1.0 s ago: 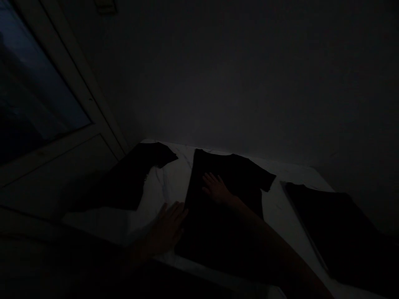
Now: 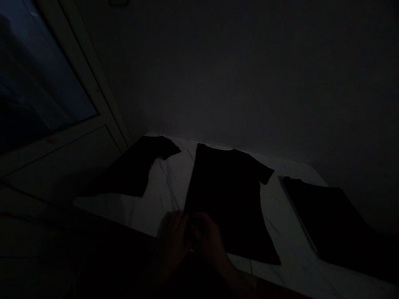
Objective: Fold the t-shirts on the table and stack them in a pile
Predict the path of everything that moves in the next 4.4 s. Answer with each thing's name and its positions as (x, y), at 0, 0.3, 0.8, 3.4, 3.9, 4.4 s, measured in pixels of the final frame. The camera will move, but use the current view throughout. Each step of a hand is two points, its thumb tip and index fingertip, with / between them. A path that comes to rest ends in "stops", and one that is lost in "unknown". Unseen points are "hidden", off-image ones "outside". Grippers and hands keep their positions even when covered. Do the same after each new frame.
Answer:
black t-shirt: (228, 199) (227, 200) (226, 201) hidden (219, 195) (216, 196)
right hand: (194, 226)/(192, 220) (195, 226)/(195, 215) (192, 237)/(185, 232) unknown

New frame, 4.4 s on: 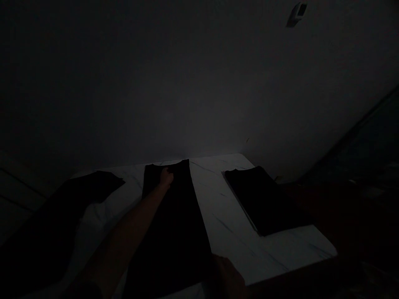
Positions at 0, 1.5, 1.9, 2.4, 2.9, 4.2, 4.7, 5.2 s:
black t-shirt: (171, 223) (168, 213) (173, 206) (173, 199) stops

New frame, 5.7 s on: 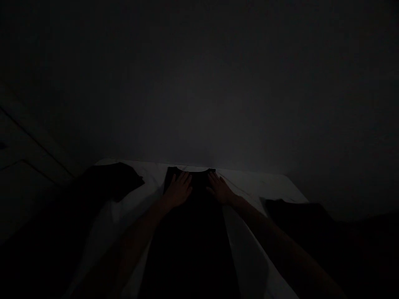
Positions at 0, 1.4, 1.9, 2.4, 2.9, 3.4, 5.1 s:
black t-shirt: (190, 224) (190, 256) (190, 266) (185, 267) (184, 271) (190, 268) (190, 264)
left hand: (191, 191)/(192, 179) outside outside outside outside outside/(168, 298) outside
right hand: (206, 190)/(207, 177) outside outside/(201, 282) (174, 224)/(181, 223) (177, 222)/(181, 221) (171, 275)/(171, 242) outside

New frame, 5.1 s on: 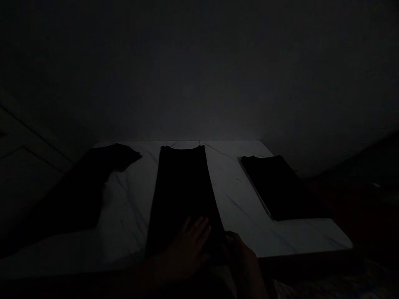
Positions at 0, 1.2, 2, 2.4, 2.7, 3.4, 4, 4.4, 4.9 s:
black t-shirt: (184, 199) (183, 198) (184, 179) (184, 178) (185, 177) (184, 178) (182, 172) stops
left hand: (207, 257)/(212, 228) (135, 224)/(147, 214) (165, 152)/(163, 152) (165, 151)/(164, 148) (165, 150)/(164, 146) (173, 161)/(172, 153) (203, 165)/(205, 158) (209, 164)/(209, 155) (209, 160)/(210, 154)

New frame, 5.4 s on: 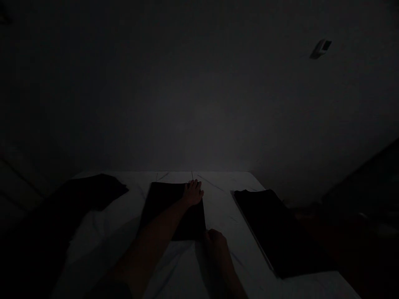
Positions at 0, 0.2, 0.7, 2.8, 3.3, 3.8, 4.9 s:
black t-shirt: (174, 212) (175, 213) (176, 211) (173, 259) (174, 257) (174, 255) (351, 260)
left hand: (202, 192)/(201, 183) (189, 205)/(190, 192) (166, 222)/(167, 207) (120, 293)/(127, 284) (149, 218)/(146, 221) unknown
right hand: (204, 231)/(203, 241) (206, 231)/(206, 228) (178, 220)/(181, 203) (210, 255)/(211, 241) (195, 213)/(201, 212) (194, 211)/(196, 209) (372, 210)/(374, 195)

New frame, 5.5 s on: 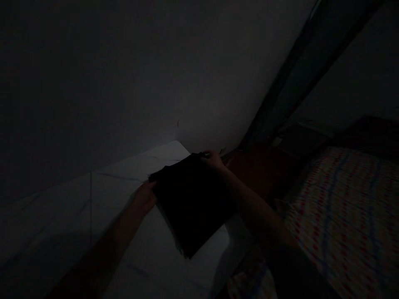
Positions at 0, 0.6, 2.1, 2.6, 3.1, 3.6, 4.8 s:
left hand: (159, 183)/(161, 177) (199, 210)/(202, 193) (177, 185)/(172, 173) outside/(75, 284) unknown
right hand: (201, 159)/(202, 153) (211, 202)/(210, 181) (191, 176)/(191, 165) unknown

